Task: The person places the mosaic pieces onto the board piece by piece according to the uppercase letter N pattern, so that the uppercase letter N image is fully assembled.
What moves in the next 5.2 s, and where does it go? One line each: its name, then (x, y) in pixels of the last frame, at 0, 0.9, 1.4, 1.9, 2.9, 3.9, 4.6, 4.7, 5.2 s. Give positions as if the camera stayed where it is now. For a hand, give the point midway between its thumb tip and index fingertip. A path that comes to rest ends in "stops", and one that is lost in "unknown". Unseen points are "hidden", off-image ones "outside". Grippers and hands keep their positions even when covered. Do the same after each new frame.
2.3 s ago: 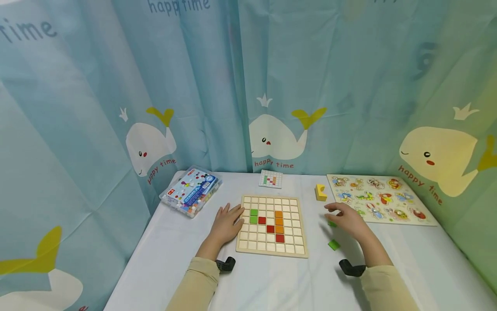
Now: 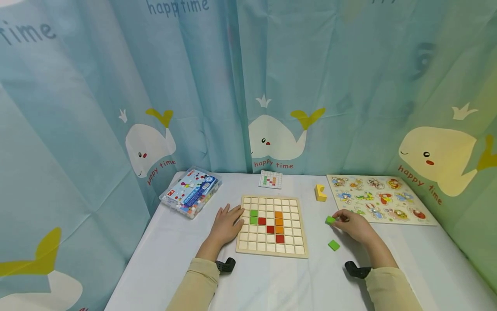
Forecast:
green square mosaic tile: (330, 219) (300, 210) (279, 216) (261, 224) (252, 230) stops
right hand: (342, 222) (311, 212) (289, 217) (271, 224) (263, 232) stops

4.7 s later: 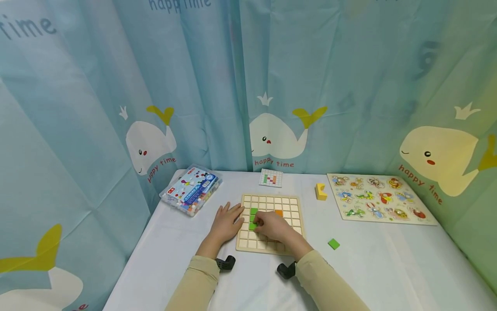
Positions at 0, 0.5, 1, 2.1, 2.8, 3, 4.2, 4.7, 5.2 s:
right hand: (263, 228) (264, 228) (265, 226) (324, 220) (343, 235) (343, 236) (343, 243) (343, 242) (340, 238)

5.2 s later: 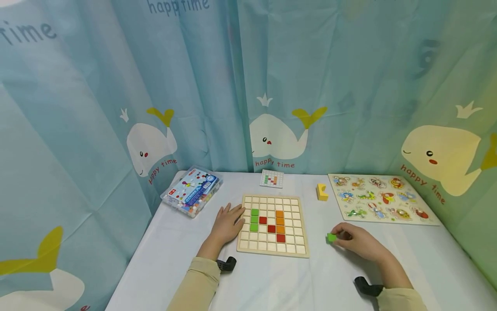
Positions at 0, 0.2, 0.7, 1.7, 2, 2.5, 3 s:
green square mosaic tile: (331, 238) (326, 235) (306, 229) (260, 230) (257, 232) (254, 235) hidden
right hand: (341, 238) (335, 235) (315, 231) (270, 232) (265, 234) (262, 237) unknown

